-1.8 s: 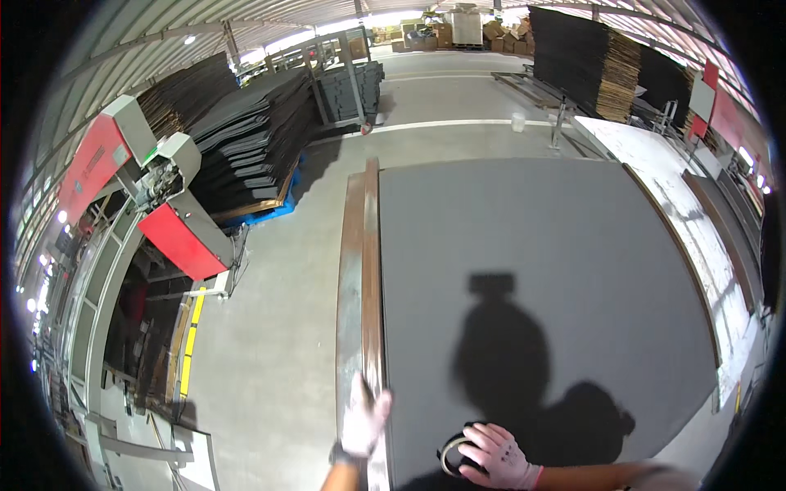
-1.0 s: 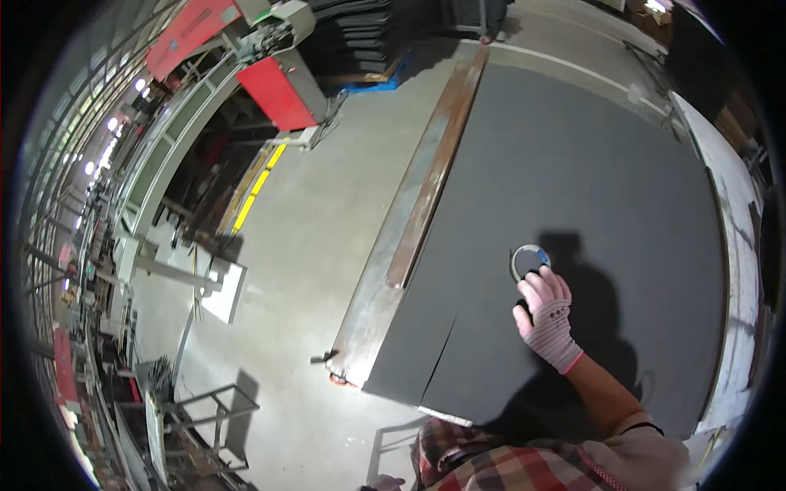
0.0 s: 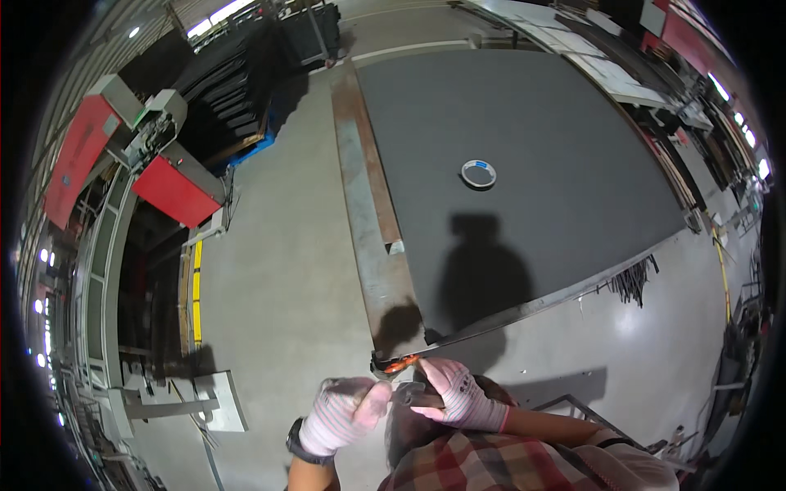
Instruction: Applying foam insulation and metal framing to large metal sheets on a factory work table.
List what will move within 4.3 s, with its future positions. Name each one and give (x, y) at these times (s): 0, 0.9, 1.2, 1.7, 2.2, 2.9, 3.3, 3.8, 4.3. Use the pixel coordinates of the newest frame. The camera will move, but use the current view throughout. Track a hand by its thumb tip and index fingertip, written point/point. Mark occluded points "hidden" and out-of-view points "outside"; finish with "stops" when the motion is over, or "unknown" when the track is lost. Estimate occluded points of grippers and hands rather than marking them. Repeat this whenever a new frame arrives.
long knife with brown handle: (411, 396) (446, 359) (435, 360) (443, 348) (442, 354) (443, 339) (472, 312) (510, 274) (467, 242)
left hand: (388, 394)/(380, 402) (423, 277)/(421, 268) (446, 278)/(447, 247) (451, 281)/(453, 250) (452, 283)/(451, 249) (440, 277)/(443, 244) (433, 270)/(440, 240) (412, 295)/(416, 291) (421, 296)/(430, 302)
right hand: (418, 402)/(420, 365) (452, 380)/(458, 389) (447, 381)/(444, 388) (454, 359)/(453, 376) (440, 352)/(460, 365) (426, 342)/(440, 349) (427, 354)/(436, 357) (480, 307)/(486, 319) (443, 297)/(436, 306)

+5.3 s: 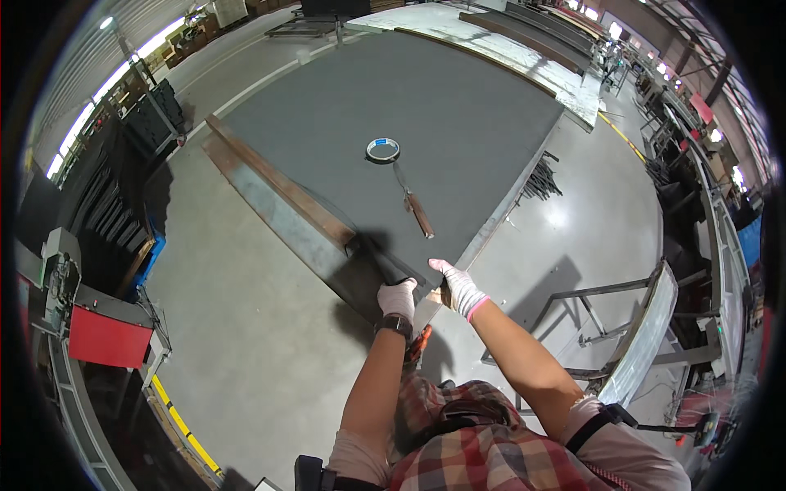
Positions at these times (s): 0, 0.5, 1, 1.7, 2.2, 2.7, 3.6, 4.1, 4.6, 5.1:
bundle of dark foam offcut strips: (362, 243) (384, 254) (440, 319) (617, 265) (618, 114) hidden hidden hidden hidden hidden
left hand: (416, 276)/(402, 277) (432, 302)/(430, 305) (477, 352)/(491, 359) (608, 168)/(606, 168) (609, 97)/(601, 96) (562, 290)/(562, 295) outside outside outside outside
right hand: (431, 261)/(432, 270) (424, 259)/(427, 272) (529, 400)/(514, 383) (658, 427)/(660, 425) (638, 161)/(641, 160) (609, 319)/(615, 321) outside outside outside unknown

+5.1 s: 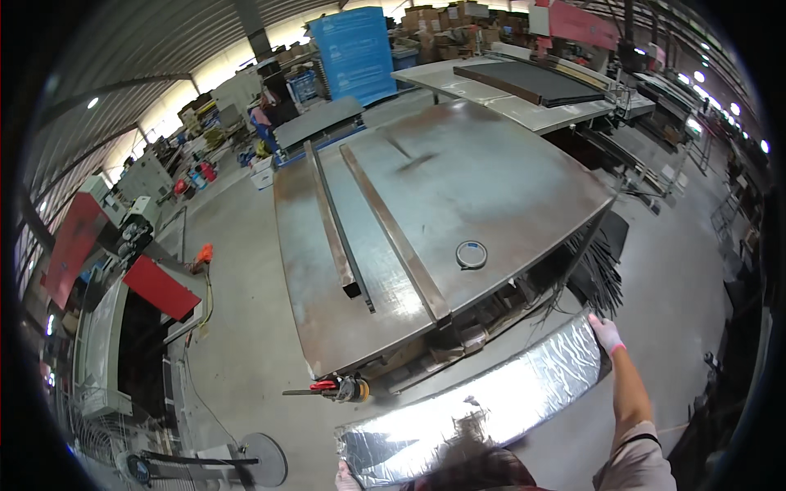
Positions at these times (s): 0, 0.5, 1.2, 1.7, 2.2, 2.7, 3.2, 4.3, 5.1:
foil-topped metal trestle: (479, 405) (478, 379) (478, 379) (478, 379) (478, 379) (478, 379) (478, 379) (478, 379) hidden
rusty square metal tube: (395, 233) (395, 227) (344, 197) (344, 197) (344, 197) (344, 197) (344, 197) hidden hidden
rusty square metal tube: (329, 225) (329, 225) (330, 223) (346, 255) (337, 241) (337, 241) (337, 241) hidden hidden
long black foam strip: (341, 233) (341, 233) (341, 233) (360, 262) (363, 266) (372, 281) (380, 307) outside hidden
left hand: (342, 464)/(351, 460) (351, 357)/(327, 346) (360, 308)/(345, 283) (381, 342)/(360, 319) (386, 327)/(393, 332) (418, 352)/(424, 362) (463, 418)/(456, 419) (589, 437)/(588, 436) unknown
right hand: (591, 317)/(597, 325) (460, 337)/(461, 307) (367, 279)/(369, 273) (400, 338)/(401, 330) (399, 338)/(400, 327) (414, 335)/(419, 327) (412, 368)/(405, 346) unknown

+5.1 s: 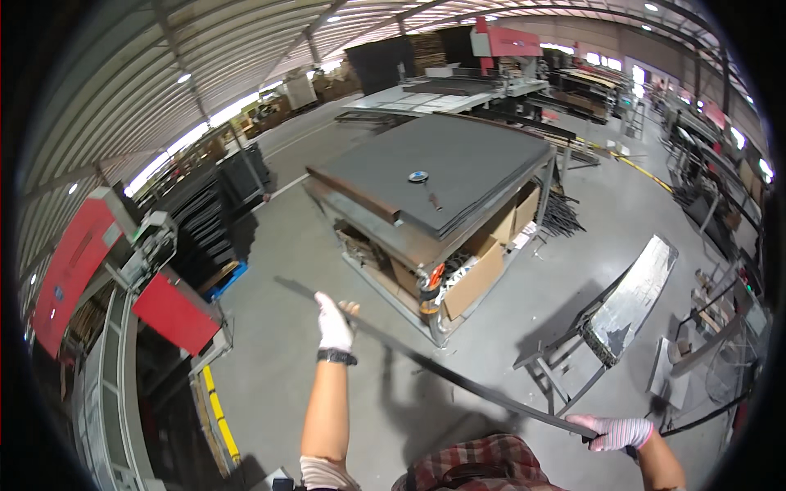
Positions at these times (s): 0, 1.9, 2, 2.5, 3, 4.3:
long black foam strip: (436, 368) (431, 249) (430, 248) (410, 238) (423, 242) (395, 215)
left hand: (312, 295)/(337, 302) (388, 224)/(383, 243) (385, 222)/(379, 240) (399, 233)/(391, 242) (402, 234)/(391, 241) (412, 234)/(402, 245)
right hand: (589, 451)/(567, 422) (527, 328)/(518, 310) (527, 330)/(519, 315) (484, 292)/(476, 277) (469, 307)/(466, 300) (453, 266)/(452, 272)

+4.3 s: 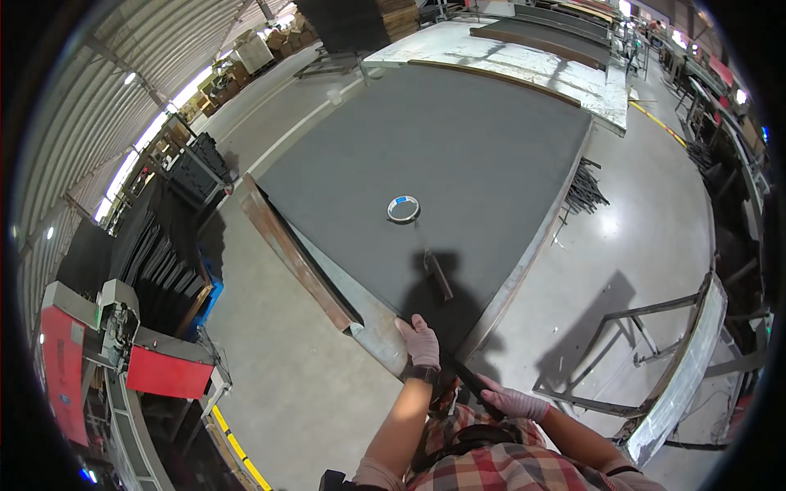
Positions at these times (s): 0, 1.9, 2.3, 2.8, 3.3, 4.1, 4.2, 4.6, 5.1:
rusty square metal tube: (295, 260) (312, 255) (316, 254) (308, 253) (336, 284) (339, 268) (333, 280) (326, 274) (273, 193)
long knife with brown handle: (432, 263) (432, 263) (432, 263) (432, 263) (432, 263) (432, 263) (432, 263) (432, 263) (477, 238)
long black foam strip: (381, 307) (352, 275) (367, 288) (362, 287) (362, 291) (364, 277) (356, 287) (351, 273) hidden
left hand: (412, 313)/(397, 319) (394, 324)/(367, 310) (431, 338)/(418, 338) (388, 321)/(364, 316) (420, 356)/(389, 343) (411, 345)/(378, 331) (420, 350)/(391, 336) (427, 336)/(395, 330) (488, 252)/(478, 242)
right hand: (482, 395)/(476, 375) (472, 366)/(473, 359) (461, 373)/(464, 358) (460, 369)/(471, 352) (459, 382)/(460, 366) (455, 360)/(447, 344) (466, 343)/(447, 337) (581, 372)/(570, 372) (609, 278)/(599, 275)

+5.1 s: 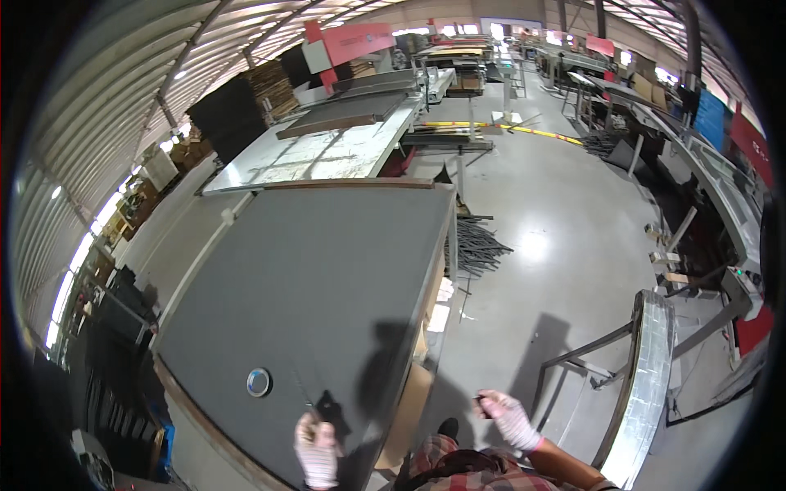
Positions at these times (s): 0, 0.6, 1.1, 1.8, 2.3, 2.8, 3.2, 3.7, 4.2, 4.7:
long knife with brown handle: (313, 415) (524, 256) (377, 185) (353, 188) (325, 194) (388, 186) (452, 193) (484, 215) (484, 224) (493, 219)
left hand: (330, 423)/(321, 413) (452, 234)/(438, 221) (391, 207)/(372, 199) (389, 208)/(378, 207) (392, 206)/(381, 203) (382, 199)/(366, 196) (413, 203)/(387, 198) (448, 212)/(424, 206) (434, 213)/(411, 205) (431, 188)/(412, 179)
right hand: (484, 402)/(476, 395) (515, 266)/(519, 272) (389, 191)/(390, 189) (366, 193)/(366, 191) (331, 199)/(335, 198) (403, 194)/(406, 196) (458, 204)/(466, 205) (491, 220)/(496, 222) (483, 223)/(490, 226) (502, 220)/(508, 225)

